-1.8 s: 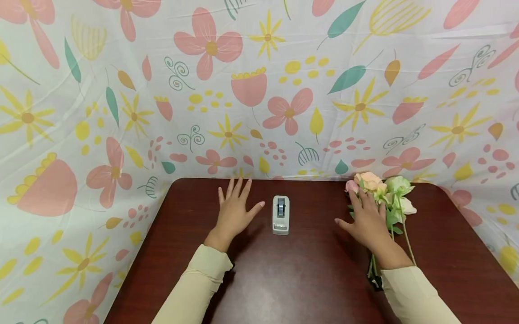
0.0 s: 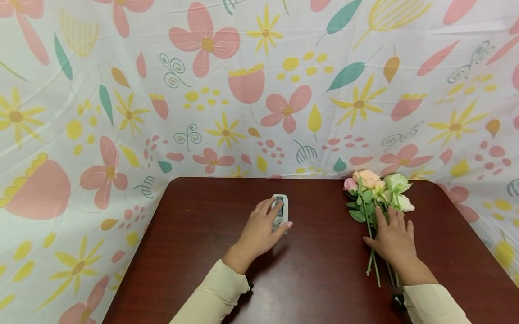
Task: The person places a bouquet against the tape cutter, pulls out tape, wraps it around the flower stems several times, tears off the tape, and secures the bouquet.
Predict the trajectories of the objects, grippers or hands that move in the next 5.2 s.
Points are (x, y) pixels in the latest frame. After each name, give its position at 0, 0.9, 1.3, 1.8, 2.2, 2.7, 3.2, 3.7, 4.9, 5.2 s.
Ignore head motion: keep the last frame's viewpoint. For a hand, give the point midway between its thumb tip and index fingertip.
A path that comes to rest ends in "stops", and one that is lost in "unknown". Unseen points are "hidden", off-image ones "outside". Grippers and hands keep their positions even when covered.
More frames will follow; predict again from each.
bouquet of pastel roses: (378, 207) (378, 207) (378, 208) (377, 208) (377, 208) (374, 208) (374, 209) (377, 204) (373, 190) (364, 184)
left hand: (295, 212) (308, 224) (312, 224) (315, 227) (319, 229) (328, 230) (335, 237) (344, 239) (359, 252) (357, 256)
right hand: (380, 222) (393, 222) (396, 223) (392, 230) (388, 239) (384, 237) (377, 232) (377, 226) (365, 214) (355, 212)

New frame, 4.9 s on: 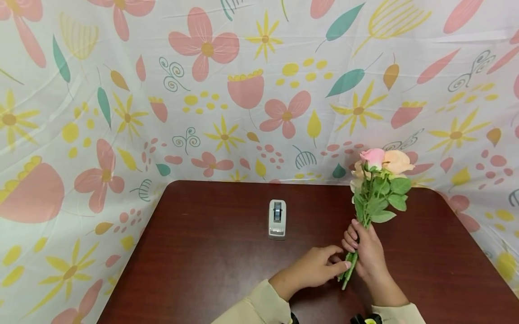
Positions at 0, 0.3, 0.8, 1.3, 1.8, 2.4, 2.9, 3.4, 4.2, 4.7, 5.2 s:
bouquet of pastel roses: (371, 198) (362, 192) (342, 186) (338, 181) (324, 173) (315, 169) (308, 170) (286, 178) (262, 186) (243, 185) (234, 184)
left hand: (358, 260) (355, 264) (350, 258) (339, 250) (329, 234) (328, 236) (305, 226) (309, 214) (295, 212) (277, 199) (267, 195)
right hand: (364, 221) (353, 218) (340, 214) (329, 207) (315, 210) (308, 217) (314, 218) (304, 226) (291, 238) (291, 234) (294, 227)

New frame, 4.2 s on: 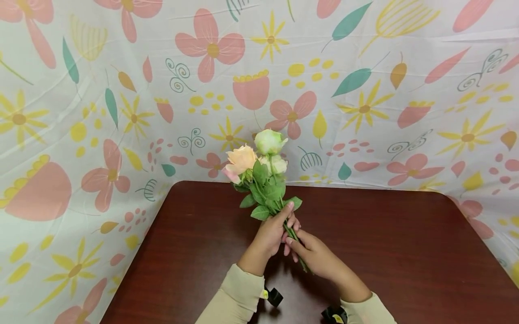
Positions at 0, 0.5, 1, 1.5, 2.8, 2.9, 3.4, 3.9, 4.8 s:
bouquet of pastel roses: (267, 187) (247, 187) (239, 185) (240, 188) (239, 191) (240, 191) (239, 197) (237, 203) (238, 212)
left hand: (299, 215) (282, 201) (271, 197) (276, 201) (282, 203) (283, 203) (288, 202) (293, 210) (303, 261)
right hand: (295, 241) (296, 237) (299, 230) (299, 230) (295, 237) (295, 240) (292, 237) (293, 235) (302, 239)

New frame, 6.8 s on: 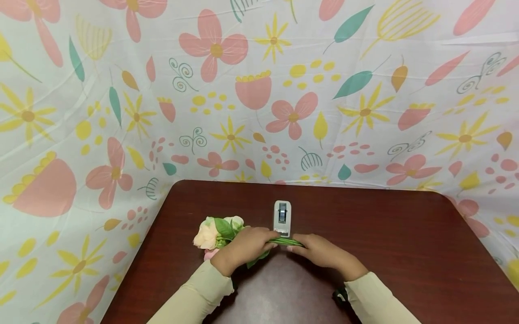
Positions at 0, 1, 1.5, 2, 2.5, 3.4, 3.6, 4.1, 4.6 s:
right hand: (298, 249) (296, 230) (293, 229) (291, 229) (291, 227) (293, 226) (294, 227) (294, 232) (292, 238)

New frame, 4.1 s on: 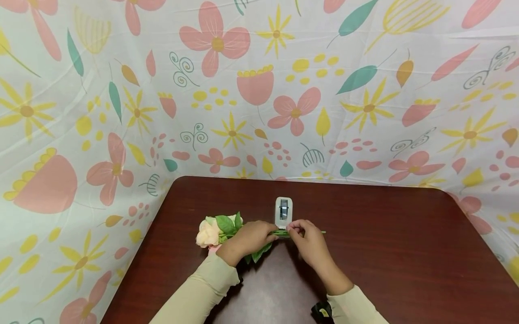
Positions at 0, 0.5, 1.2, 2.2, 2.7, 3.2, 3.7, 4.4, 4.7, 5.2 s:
left hand: (284, 239) (285, 238) (284, 239) (285, 237) (285, 232) (292, 225) stops
right hand: (296, 229) (294, 235) (292, 244) (292, 244) (294, 238) (295, 236) (296, 232) (296, 225) stops

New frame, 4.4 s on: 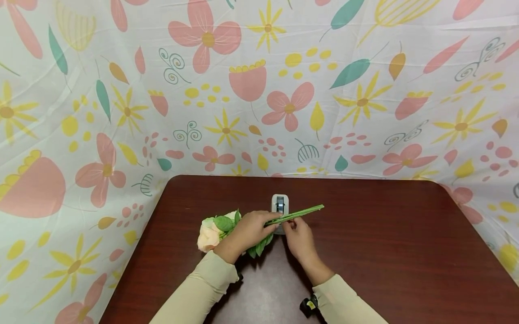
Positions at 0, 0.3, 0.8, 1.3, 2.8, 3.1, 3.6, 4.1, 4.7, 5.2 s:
left hand: (288, 220) (288, 220) (287, 220) (289, 219) (282, 228) (282, 231) (282, 230) (280, 230) (286, 230) (286, 232)
right hand: (292, 221) (290, 218) (290, 220) (290, 227) (296, 229) (297, 231) (292, 232) stops

